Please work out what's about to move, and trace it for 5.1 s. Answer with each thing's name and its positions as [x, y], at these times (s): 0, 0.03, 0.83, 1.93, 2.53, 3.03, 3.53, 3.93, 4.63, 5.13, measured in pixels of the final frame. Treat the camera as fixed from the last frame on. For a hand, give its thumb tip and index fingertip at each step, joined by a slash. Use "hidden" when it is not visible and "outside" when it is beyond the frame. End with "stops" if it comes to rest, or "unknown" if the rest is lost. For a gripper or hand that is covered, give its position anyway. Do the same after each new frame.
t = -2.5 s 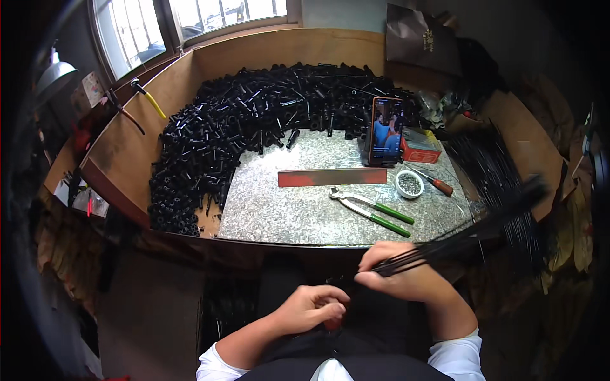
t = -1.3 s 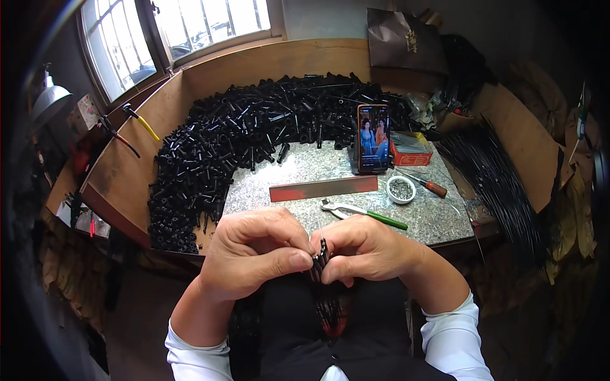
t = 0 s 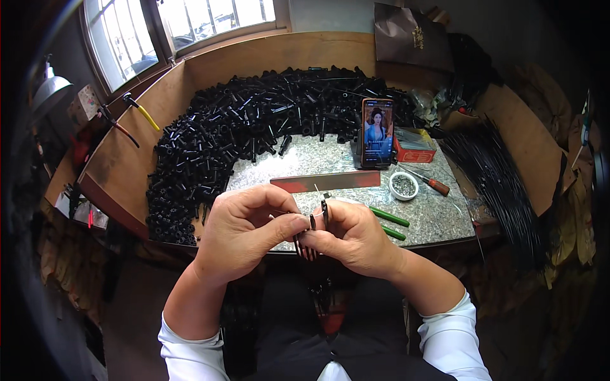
wired bundle of black umbrella ribs: [315, 259] [315, 259] [310, 256] [328, 236] [328, 234] [331, 241] [313, 242] stops
black plastic umbrella hub: hidden hidden hidden hidden hidden hidden [239, 174] [277, 180] [285, 188] [291, 190]
left hand: [299, 221]/[300, 214] [300, 221]/[300, 214] [268, 196]/[279, 188] [196, 208]/[198, 199] [195, 214]/[193, 210] [196, 218]/[192, 212] [244, 181]/[241, 164] [270, 191]/[275, 168] [283, 200]/[285, 174] [287, 199]/[290, 178]
right hand: [304, 239]/[311, 241] [305, 240]/[311, 239] [303, 235]/[310, 229] [326, 218]/[327, 206] [324, 215]/[328, 207] [324, 221]/[331, 215] [306, 225]/[305, 214] [304, 218]/[308, 212] [303, 217]/[301, 206] [302, 215]/[299, 213]

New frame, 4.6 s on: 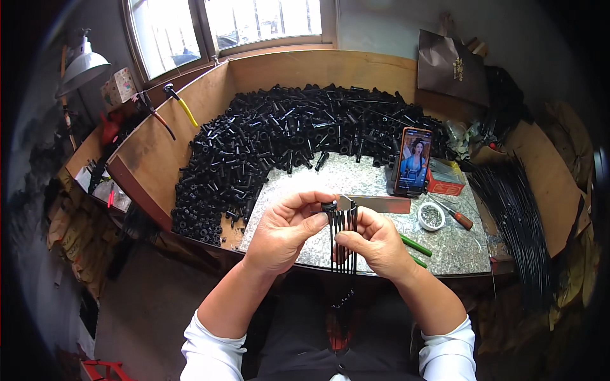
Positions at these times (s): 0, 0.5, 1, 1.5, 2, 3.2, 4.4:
wired bundle of black umbrella ribs: [344, 259] [344, 262] [340, 263] [340, 270] [340, 256] [320, 260] [329, 275]
black plastic umbrella hub: [329, 207] [335, 210] [336, 216] [343, 228] [337, 212] [320, 249] [328, 265]
green-handled pincers: [413, 249] [413, 249] [413, 249] [413, 249] [413, 249] [413, 249] [379, 243]
left hand: [326, 218]/[330, 193] [330, 217]/[335, 198] [325, 220]/[334, 201] [327, 233]/[344, 211] [341, 227]/[331, 198] [332, 251]/[324, 233] [361, 289]/[333, 245]
right hand: [340, 236]/[339, 225] [339, 235]/[336, 231] [341, 236]/[329, 237] [348, 253]/[330, 260] [338, 242]/[341, 238] [351, 270]/[360, 255] [407, 248]/[412, 233]

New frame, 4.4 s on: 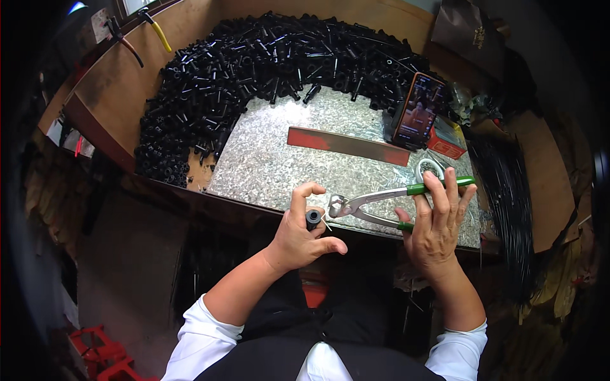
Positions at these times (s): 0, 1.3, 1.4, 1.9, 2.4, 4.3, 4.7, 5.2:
wired bundle of black umbrella ribs: [313, 230] [301, 249] [301, 250] [314, 258] [310, 257] [299, 262] stops
black plastic umbrella hub: [313, 217] [298, 241] [299, 242] [313, 250] [309, 249] [297, 253] stops
green-handled pincers: [396, 203] [354, 257] [344, 266] [352, 262] [348, 262] [417, 160] [426, 156] [426, 156]
left hand: [349, 249]/[320, 193] [326, 281]/[323, 239] [323, 284]/[326, 240] [337, 288]/[334, 244] [339, 284]/[333, 234] [331, 284]/[318, 227] [335, 280]/[320, 225] [335, 278]/[320, 225]
right hand: [405, 208]/[416, 192] [373, 281]/[378, 257] [374, 284]/[369, 287] [385, 280]/[368, 249] [368, 282]/[362, 269] [428, 177]/[435, 172] [430, 174]/[436, 165] [431, 175]/[435, 166]

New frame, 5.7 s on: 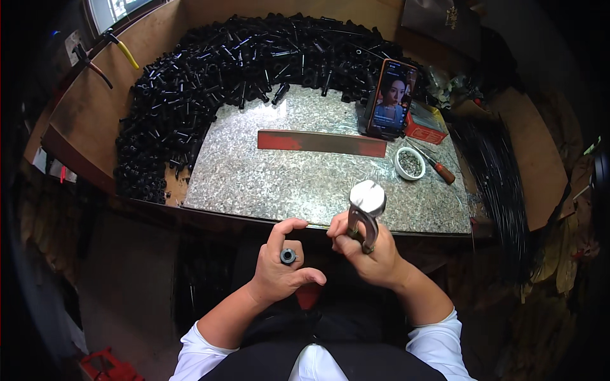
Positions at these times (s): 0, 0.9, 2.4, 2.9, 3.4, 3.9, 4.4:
wired bundle of black umbrella ribs: [289, 265] [296, 269] [269, 255] [271, 250] [278, 255] [278, 257] [276, 263]
black plastic umbrella hub: [288, 256] [295, 261] [266, 246] [269, 242] [276, 248] [274, 249] [273, 255]
green-handled pincers: [362, 221] [372, 265] [326, 241] [326, 250] [331, 252] [329, 257] [332, 267]
left hand: [327, 281]/[302, 225] [334, 294]/[304, 224] [311, 272]/[281, 214] [312, 259]/[287, 220] [317, 260]/[294, 225] [315, 261]/[296, 228] [316, 282]/[302, 239]
right hand: [340, 236]/[337, 232] [309, 262]/[318, 255] [347, 262]/[340, 229] [355, 258]/[338, 228] [352, 258]/[342, 227] [355, 265]/[339, 234] [374, 274]/[347, 249]

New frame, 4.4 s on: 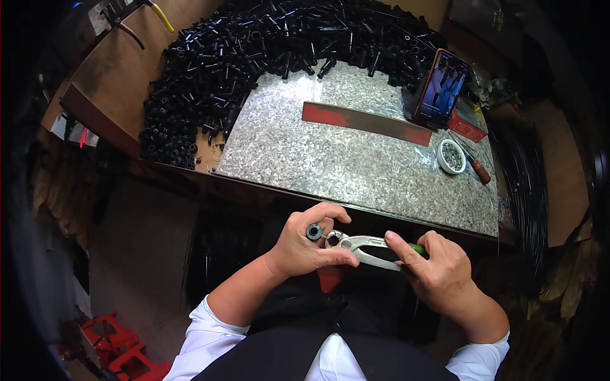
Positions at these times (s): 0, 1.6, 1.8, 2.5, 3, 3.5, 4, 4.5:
green-handled pincers: [374, 251] [435, 202] stops
loose bunch of black umbrella ribs: hidden hidden [521, 191] [543, 170] [547, 185] [583, 146] [462, 159] [402, 107]
right hand: [412, 264]/[394, 234] [517, 194]/[519, 195] [517, 194]/[520, 196] [534, 181]/[540, 182] [547, 197]/[549, 195] [579, 167]/[582, 174] [495, 202]/[503, 187] [449, 134]/[448, 109]

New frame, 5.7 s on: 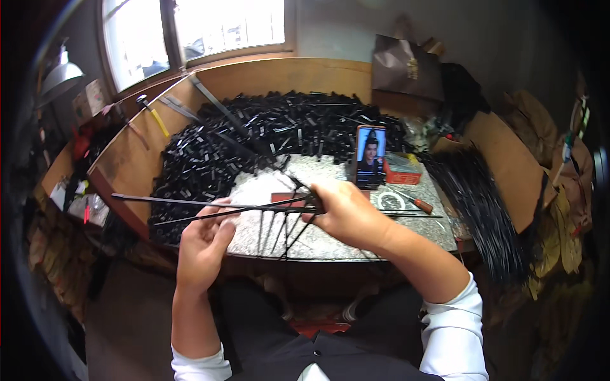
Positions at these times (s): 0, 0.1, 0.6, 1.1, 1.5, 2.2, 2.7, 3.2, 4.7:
loose bunch of black umbrella ribs: [300, 203] [304, 201] [298, 214] [295, 212] [286, 216] [290, 212] [282, 202] [270, 197] [201, 185]
left hand: [231, 221]/[233, 204] [236, 216]/[240, 196] [189, 208]/[233, 203] [239, 235]/[255, 186] [216, 201]/[250, 193] [132, 212]/[163, 172] [295, 235]/[239, 176] [309, 231]/[248, 177] [209, 180]/[211, 177]
right hand: [305, 214]/[318, 202] [306, 219]/[318, 206] [300, 237]/[303, 221] [298, 240]/[303, 224] [288, 241]/[297, 225] [292, 238]/[300, 212] [294, 218]/[294, 191] [294, 212]/[281, 192] [373, 240]/[371, 243]

